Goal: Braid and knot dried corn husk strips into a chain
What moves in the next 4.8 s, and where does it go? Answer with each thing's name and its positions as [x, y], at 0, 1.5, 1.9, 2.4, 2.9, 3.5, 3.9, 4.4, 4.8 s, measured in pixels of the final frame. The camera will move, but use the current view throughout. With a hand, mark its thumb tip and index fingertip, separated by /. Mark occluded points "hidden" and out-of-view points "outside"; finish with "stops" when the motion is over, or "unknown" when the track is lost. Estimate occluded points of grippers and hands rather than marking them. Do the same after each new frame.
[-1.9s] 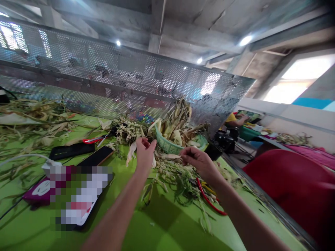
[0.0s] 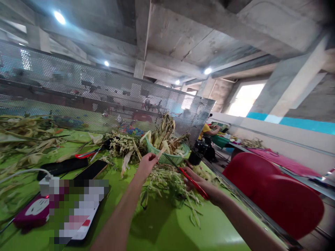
dried corn husk strip: [160, 154] [164, 163] [169, 167] [174, 159] [158, 161] [159, 160] [163, 157] [160, 156] [163, 158]
red and yellow scissors: [188, 178] [200, 189] stops
left hand: [160, 157]/[158, 160] [167, 165]/[165, 157] [167, 169]/[168, 160] [151, 151]/[150, 151] [157, 156]/[156, 157] [160, 158]/[159, 160] [166, 162]/[163, 164] [164, 161]/[160, 163] [167, 165]/[162, 164]
right hand: [184, 178]/[177, 170] [187, 174]/[183, 169] [172, 168]/[175, 172] [180, 162]/[180, 167] [165, 172]/[166, 178] [163, 170]/[165, 176] [166, 166]/[166, 172] [165, 169]/[162, 168] [165, 168]/[166, 169]

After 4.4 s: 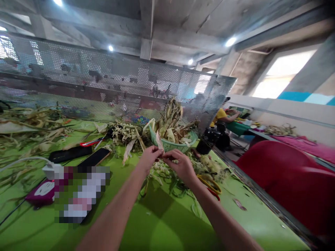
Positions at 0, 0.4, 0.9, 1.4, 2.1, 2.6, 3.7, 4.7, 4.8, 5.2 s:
dried corn husk strip: [160, 146] [165, 147] [164, 147] [164, 147] [166, 147] stops
left hand: [164, 150]/[162, 153] [168, 155]/[164, 154] [169, 153]/[163, 153] [169, 154]/[164, 152] [170, 156]/[166, 152] [168, 156]/[165, 154] [171, 154]/[167, 156] stops
right hand: [165, 159]/[163, 157] [166, 158]/[167, 159] [168, 158]/[169, 158] [169, 156]/[170, 157] [171, 155]/[172, 154] [171, 157]/[169, 156] [172, 157]/[171, 158] [172, 156]/[171, 155] [172, 157]/[171, 156] [173, 157]/[171, 158]

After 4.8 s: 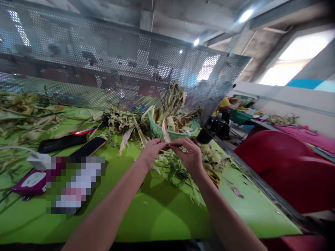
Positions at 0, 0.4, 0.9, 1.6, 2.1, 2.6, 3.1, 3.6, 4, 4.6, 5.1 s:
left hand: [169, 144]/[167, 146] [169, 145]/[166, 146] [170, 144]/[167, 146] [167, 145]/[165, 145] [167, 145]/[164, 145] [167, 143]/[165, 145] [168, 144]/[167, 145] [170, 144]/[168, 146] [168, 144]/[167, 146] [172, 144]/[173, 146] [173, 144]/[174, 149]

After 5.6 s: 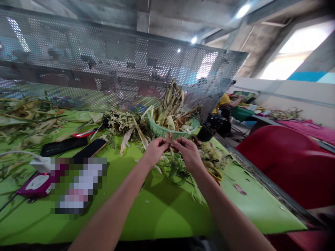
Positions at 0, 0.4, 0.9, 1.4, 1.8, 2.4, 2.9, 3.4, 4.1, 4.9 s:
dried corn husk strip: [169, 139] [166, 138] [170, 138] [170, 138] [169, 139] [165, 138] [169, 139] [171, 140] [171, 140] [156, 135]
red and yellow scissors: [210, 171] [210, 171] [210, 171] [210, 171] [210, 171] [210, 171] [210, 171] [210, 171] [210, 171] [202, 166]
left hand: [171, 143]/[169, 146] [169, 143]/[166, 145] [172, 141]/[171, 144] [170, 142]/[170, 145] [170, 142]/[167, 145] [166, 141]/[163, 142] [170, 142]/[168, 143] [171, 141]/[169, 141] [169, 142]/[168, 143] [157, 135]/[155, 137]
right hand: [173, 141]/[174, 144] [171, 145]/[170, 144] [173, 141]/[174, 141] [173, 142]/[173, 143] [172, 143]/[174, 146] [172, 143]/[170, 141] [172, 142]/[173, 142] [172, 143]/[174, 143] [177, 139]/[176, 142] [208, 170]/[200, 159]

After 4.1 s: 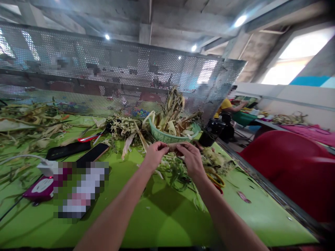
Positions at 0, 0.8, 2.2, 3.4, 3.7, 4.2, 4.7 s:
dried corn husk strip: [172, 146] [158, 140] [168, 143] [163, 141] [159, 139] [161, 136] [164, 137]
red and yellow scissors: [211, 178] [203, 172] [188, 165] stops
left hand: [170, 148]/[169, 148] [159, 141]/[157, 142] [169, 145]/[166, 147] [164, 142]/[162, 141] [159, 141]/[159, 138] [159, 139]/[157, 140] [155, 152]/[153, 151]
right hand: [178, 144]/[177, 148] [210, 176]/[202, 165] [181, 165]/[174, 158] [166, 142]/[166, 142] [164, 140]/[164, 141] [164, 136]/[163, 135] [165, 135]/[167, 136]

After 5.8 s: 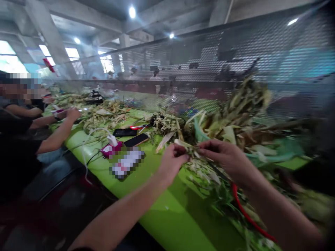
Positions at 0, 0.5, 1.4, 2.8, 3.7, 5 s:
dried corn husk strip: [195, 148] [210, 142] [200, 146] [196, 148] [186, 146] [182, 145]
short pale corn husk strip: [181, 144] [192, 139] [187, 142] [186, 141] [176, 133] [172, 130]
left hand: [192, 155]/[186, 150] [207, 147]/[207, 145] [203, 149]/[203, 148] [201, 149]/[200, 149] [186, 139]/[185, 141] [181, 135]/[178, 136]
right hand: [197, 151]/[197, 150] [211, 141]/[212, 140] [203, 148]/[200, 147] [201, 146]/[201, 149] [204, 147]/[203, 150] [218, 195]/[210, 195]

